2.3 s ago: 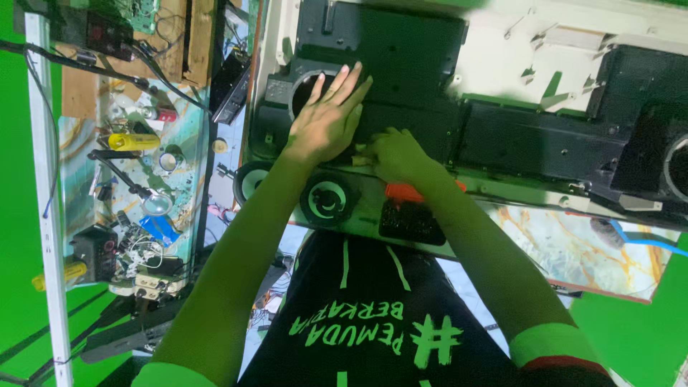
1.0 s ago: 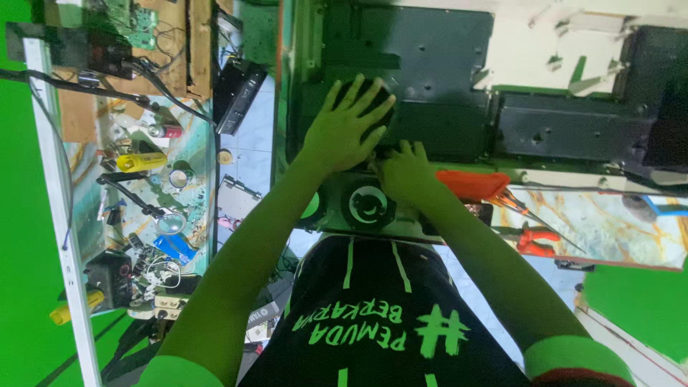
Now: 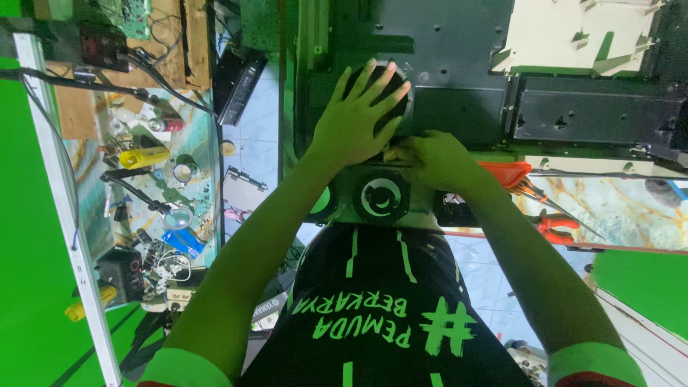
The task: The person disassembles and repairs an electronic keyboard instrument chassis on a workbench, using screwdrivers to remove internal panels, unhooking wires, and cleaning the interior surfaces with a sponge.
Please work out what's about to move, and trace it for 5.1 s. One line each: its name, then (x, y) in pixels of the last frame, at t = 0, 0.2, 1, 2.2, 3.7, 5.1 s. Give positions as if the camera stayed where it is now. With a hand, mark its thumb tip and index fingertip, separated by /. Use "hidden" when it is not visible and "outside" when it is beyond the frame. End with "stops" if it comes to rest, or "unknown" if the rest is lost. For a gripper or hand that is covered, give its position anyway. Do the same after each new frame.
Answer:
yellow sponge: (396, 156) (394, 155) (406, 151) (420, 148) stops
black box with orange lid: (484, 188) (484, 188) (484, 188) (486, 196) (494, 213) (634, 215)
left hand: (398, 120)/(408, 83) (402, 127)/(408, 85) (401, 142)/(378, 125) (405, 143)/(393, 109) (473, 209)/(462, 192) (599, 211)/(581, 207)
right hand: (406, 170)/(399, 150) (409, 167)/(397, 154) (424, 160)/(417, 156) (477, 164)/(479, 152) (517, 220)/(523, 206) (637, 214)/(633, 214)

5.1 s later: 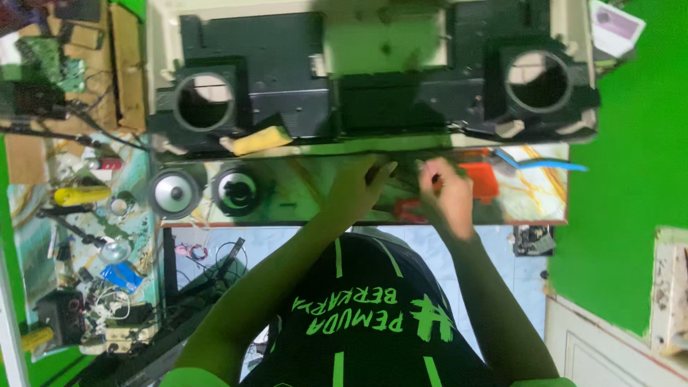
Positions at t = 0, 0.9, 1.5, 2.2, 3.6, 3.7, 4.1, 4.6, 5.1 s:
yellow sponge: (261, 140) (263, 146) (272, 142) (262, 144) (349, 99) (320, 107) (254, 99) (245, 104) (233, 106)
left hand: (391, 170)/(384, 171) (236, 114)/(230, 121) (230, 105)/(228, 116) (231, 105)/(230, 115) (231, 108)/(228, 112) (229, 105)/(226, 103) (228, 104)/(228, 104) (230, 108)/(227, 113) (232, 113)/(229, 114)
right hand: (424, 170)/(427, 171) (268, 152)/(271, 146) (281, 144)/(283, 146) (276, 145)/(277, 144) (348, 95)/(361, 88) (320, 102)/(333, 93) (249, 94)/(258, 94) (243, 98)/(246, 94) (232, 99)/(237, 94)

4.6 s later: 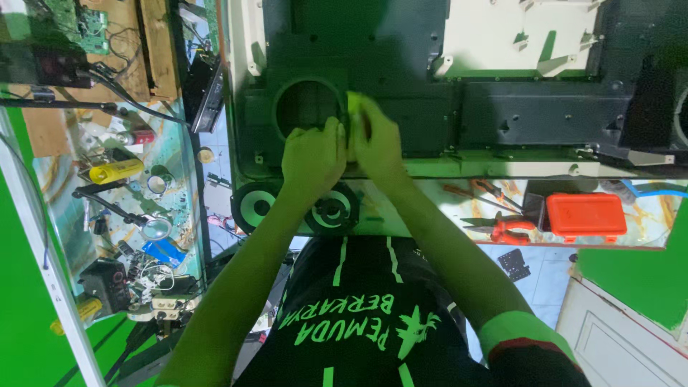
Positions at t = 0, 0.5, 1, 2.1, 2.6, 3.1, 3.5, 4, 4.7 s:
yellow sponge: (355, 120) (347, 128) (356, 121) (358, 108) (357, 114) (390, 137) (442, 108) (443, 98) (444, 114)
left hand: (342, 130)/(335, 133) (341, 132)/(334, 131) (347, 114)/(338, 113) (337, 98)/(329, 108) (339, 88)/(335, 110) (370, 129)/(361, 121) (433, 135)/(437, 94) (435, 131)/(429, 87) (434, 139)/(428, 88)
right hand: (355, 114)/(356, 107) (349, 121)/(350, 112) (361, 114)/(362, 110) (359, 101)/(357, 90) (357, 106)/(359, 101) (411, 130)/(409, 124) (448, 111)/(446, 118) (439, 120)/(451, 106) (445, 137)/(451, 112)

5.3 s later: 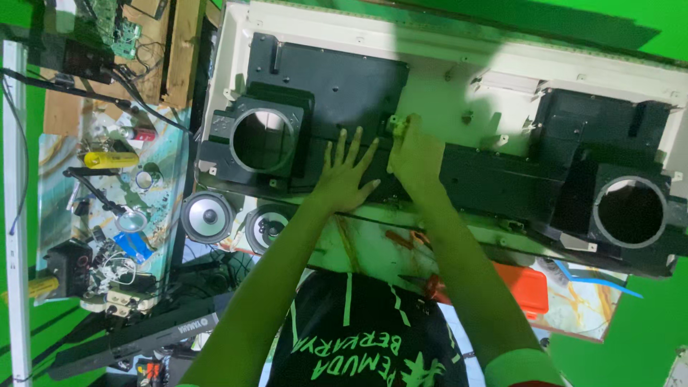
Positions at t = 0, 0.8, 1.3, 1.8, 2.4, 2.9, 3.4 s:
yellow sponge: (399, 131) (385, 132) (382, 135) (388, 133) (388, 129) (383, 114) (383, 113)
left hand: (376, 185)/(374, 141) (368, 163)/(363, 127) (375, 149)/(376, 127) (376, 138)/(380, 123) (380, 133)/(376, 128) (370, 127)/(373, 114) (365, 130)/(378, 114)
right hand: (395, 129)/(409, 118) (391, 150)/(388, 127) (393, 147)/(389, 123) (401, 135)/(402, 126) (394, 135)/(395, 122) (374, 140)/(385, 110) (367, 142)/(379, 109)

